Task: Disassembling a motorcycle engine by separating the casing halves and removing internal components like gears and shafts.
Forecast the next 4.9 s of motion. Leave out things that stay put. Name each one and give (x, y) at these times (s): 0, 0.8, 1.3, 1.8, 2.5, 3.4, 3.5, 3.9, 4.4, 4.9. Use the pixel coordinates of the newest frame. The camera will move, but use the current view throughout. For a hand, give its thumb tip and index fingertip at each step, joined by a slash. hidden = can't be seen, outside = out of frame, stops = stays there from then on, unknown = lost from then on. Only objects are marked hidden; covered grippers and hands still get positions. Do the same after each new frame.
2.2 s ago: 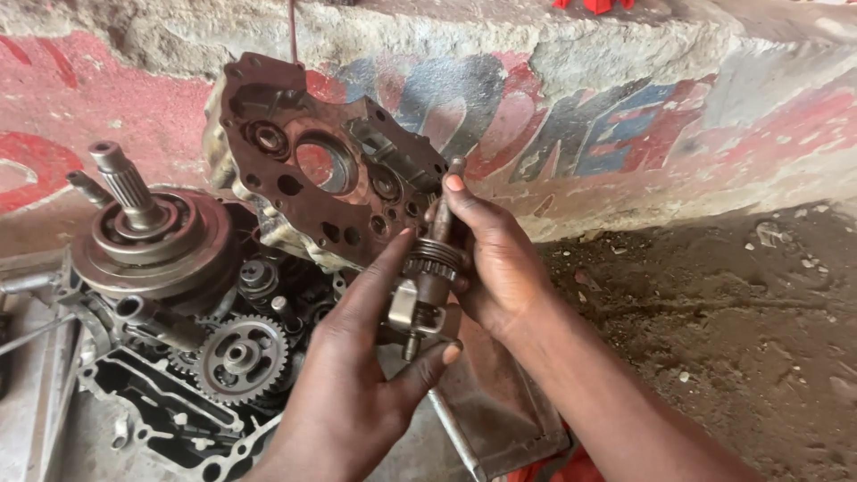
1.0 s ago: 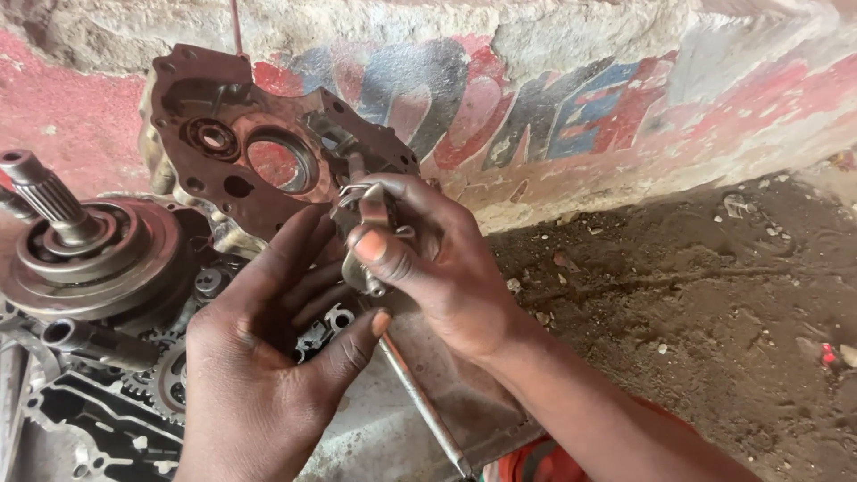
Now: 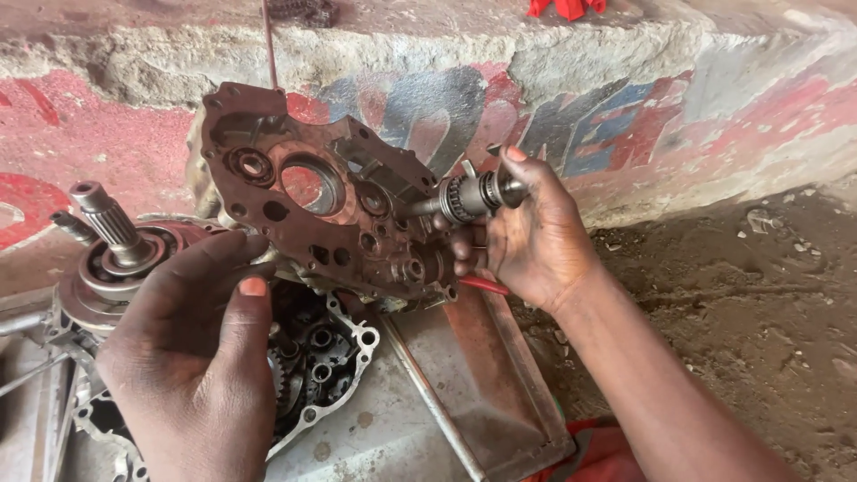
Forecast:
kick-start shaft with spring and gear: (466, 198) (485, 192) (428, 206) (413, 218) (420, 223) (443, 199) (443, 197) (400, 214) (302, 236) (251, 247)
crankcase half with open bearing bores: (321, 201) (321, 201) (321, 201) (321, 201) (324, 205) (311, 166) (308, 161) (92, 197) outside (96, 245)
left hand: (255, 281)/(242, 244) (281, 294)/(225, 238) (289, 292)/(230, 232) (296, 289)/(237, 236) (293, 288)/(238, 237) (305, 288)/(237, 200) (298, 285)/(216, 200) (113, 237)/outside unknown
right hand: (508, 155)/(478, 194) (527, 160)/(489, 161) (451, 268)/(411, 172) (417, 294)/(399, 190) (439, 184)/(444, 173) (483, 147)/(471, 141) (486, 146)/(476, 142) (545, 148)/(494, 148) (514, 187)/(387, 120) (478, 210)/(375, 120)

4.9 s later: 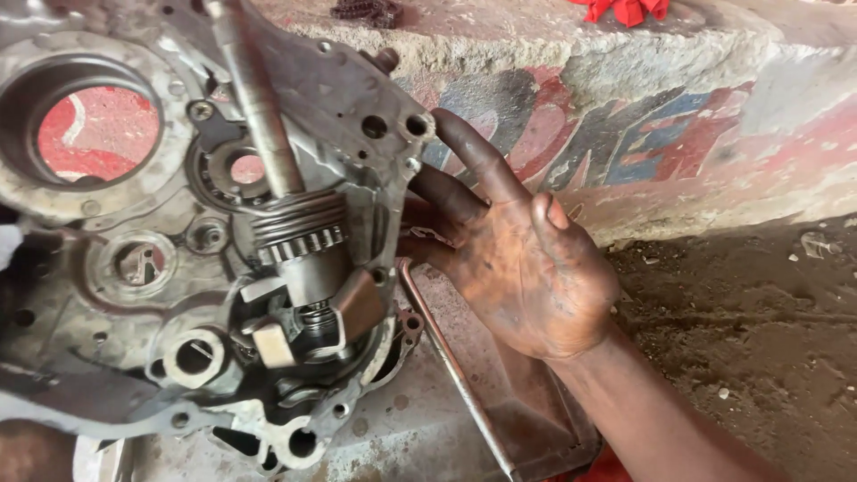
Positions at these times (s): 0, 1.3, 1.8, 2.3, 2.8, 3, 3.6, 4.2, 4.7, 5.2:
kick-start shaft with spring and gear: (301, 234) hidden hidden hidden outside outside (315, 39) (311, 35) (326, 37) outside
crankcase half with open bearing bores: (181, 221) hidden hidden hidden (97, 49) (151, 35) (207, 56) (200, 61) (216, 63) outside
crankcase half with transmission gears: (382, 348) (277, 323) (323, 313) (331, 317) (333, 326) (330, 322) stops
crankshaft with round weights and bearing: hidden (229, 232) (287, 223) (301, 223) (297, 240) stops
right hand: (542, 209)/(440, 120) (372, 292)/(363, 243) (412, 291)/(413, 241) (423, 299)/(428, 241) (410, 307)/(423, 234) (415, 307)/(426, 231) (409, 308)/(426, 234) (406, 307)/(424, 236) (407, 310)/(421, 236) (409, 300)/(408, 239)

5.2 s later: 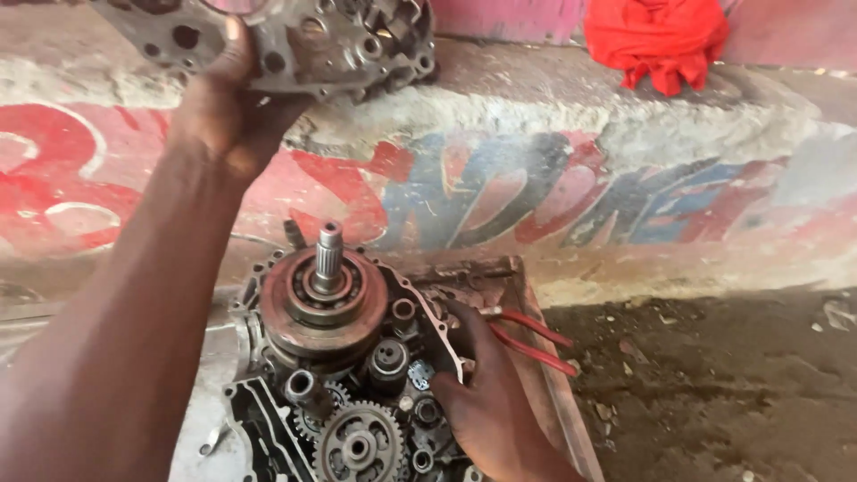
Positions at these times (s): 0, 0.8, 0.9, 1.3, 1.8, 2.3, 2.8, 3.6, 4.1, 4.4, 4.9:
kick-start shaft with spring and gear: (382, 11) (357, 20) (359, 14) hidden hidden hidden hidden hidden hidden hidden hidden
crankcase half with open bearing bores: (274, 40) (244, 57) (247, 54) (249, 61) (242, 57) (250, 65) (229, 93) stops
left hand: (232, 16)/(258, 31) (243, 48)/(275, 88) (241, 46)/(273, 91) (183, 53)/(250, 75) (101, 32)/(241, 20) (115, 61)/(261, 101) (173, 262)/(197, 257) (279, 393)/(299, 378) (265, 354)/(265, 348) (294, 282)/(275, 274) (330, 296)/(335, 270)
right hand: (438, 372)/(438, 299) (436, 378)/(447, 296) (435, 378)/(448, 295) (436, 373)/(446, 296) (434, 374)/(449, 295) (434, 376)/(450, 296) (436, 375)/(452, 295) (382, 401)/(376, 376) (407, 359)/(400, 327) (403, 313)/(383, 242) (418, 345)/(365, 267)

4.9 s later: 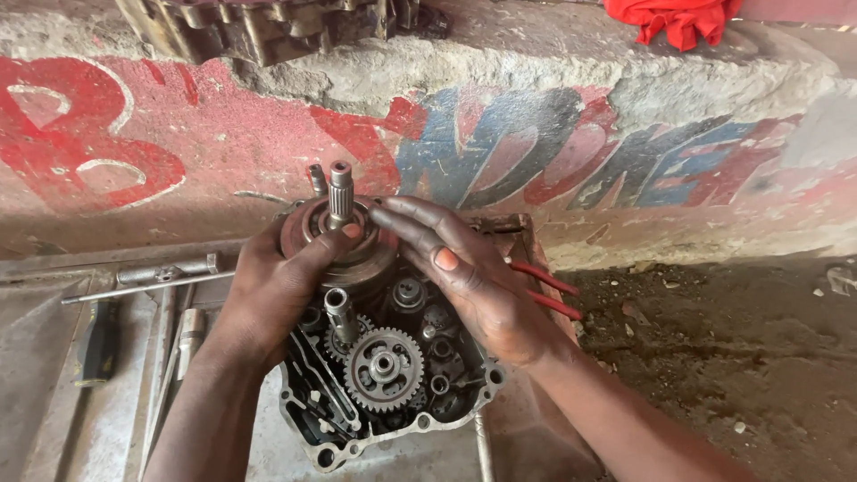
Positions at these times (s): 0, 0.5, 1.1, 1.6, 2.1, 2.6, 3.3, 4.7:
crankshaft with round weights and bearing: (340, 238) (336, 243) (314, 232) (60, 258) outside (10, 423) (53, 418) outside
left hand: (356, 234)/(357, 215) (338, 235)/(329, 204) (273, 213)/(308, 206) outside/(18, 240) outside (6, 370)/(38, 377) (90, 370)/(4, 371) (100, 333)/(58, 345)
right hand: (440, 259)/(389, 203) (433, 255)/(406, 199) (438, 270)/(399, 194) (444, 273)/(421, 209) (423, 285)/(409, 229) (426, 285)/(409, 227) (422, 283)/(405, 232) (414, 296)/(399, 247)

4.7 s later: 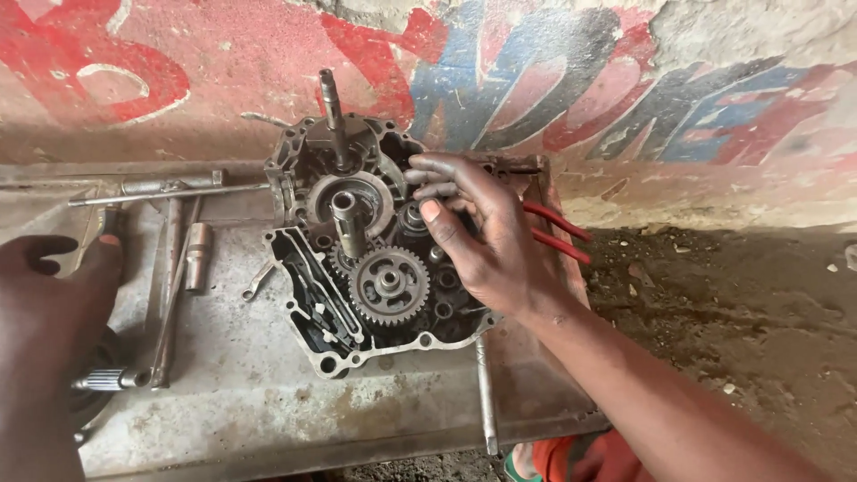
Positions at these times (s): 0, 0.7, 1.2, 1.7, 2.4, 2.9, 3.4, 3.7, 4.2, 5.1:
crankcase half with transmission gears: (379, 245) (379, 245) (379, 245) (379, 245) (379, 245) (379, 245) (380, 245) (381, 246) (369, 258) (367, 278)
left hand: (107, 237)/(67, 246) (65, 242)/(67, 303) (310, 204)/(361, 188) (329, 200)/(315, 259) (342, 212)/(352, 257) (345, 208)/(367, 256) (251, 199)/(265, 228) (287, 223)/(269, 233) (271, 214)/(266, 224) (310, 218)/(301, 222)
right hand: (423, 207)/(410, 160) (429, 204)/(412, 160) (440, 211)/(420, 175) (402, 354)/(385, 248) (432, 262)/(421, 250) (438, 232)/(435, 233) (469, 207)/(461, 160) (470, 206)/(462, 164) (494, 225)/(469, 202) (476, 190)/(464, 195)

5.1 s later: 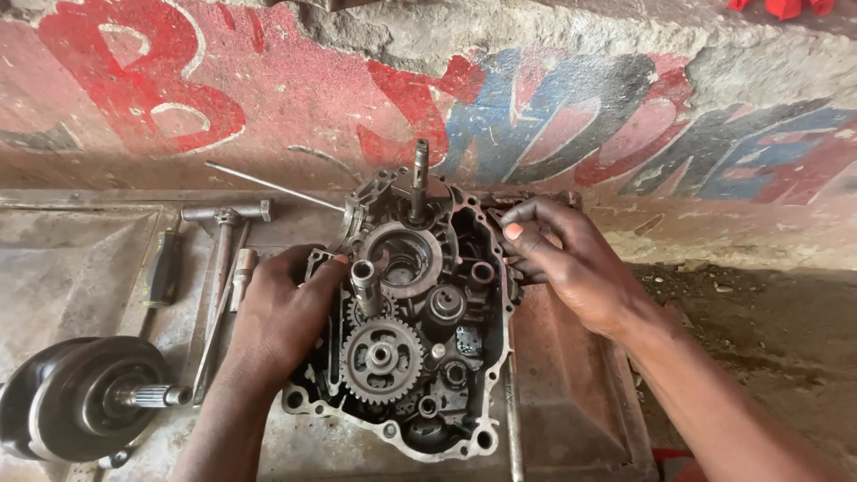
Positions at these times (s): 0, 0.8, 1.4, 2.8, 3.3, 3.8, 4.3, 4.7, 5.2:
crankcase half with transmission gears: (402, 311) (402, 319) (400, 315) (417, 313) (413, 327) (410, 330) (401, 330) stops
left hand: (353, 252)/(342, 254) (315, 274)/(308, 311) (249, 263)/(266, 320) (312, 261)/(308, 302) (317, 256)/(306, 299) (314, 249)/(303, 291) (299, 245)/(284, 258) (321, 258)/(328, 275) (331, 265)/(333, 286)
right hand: (513, 230)/(499, 233) (479, 254)/(487, 199) (488, 256)/(487, 200) (522, 220)/(509, 211) (516, 223)/(508, 225) (526, 213)/(518, 245) (514, 269)/(508, 273) (369, 397)/(395, 362) (367, 392)/(392, 369)

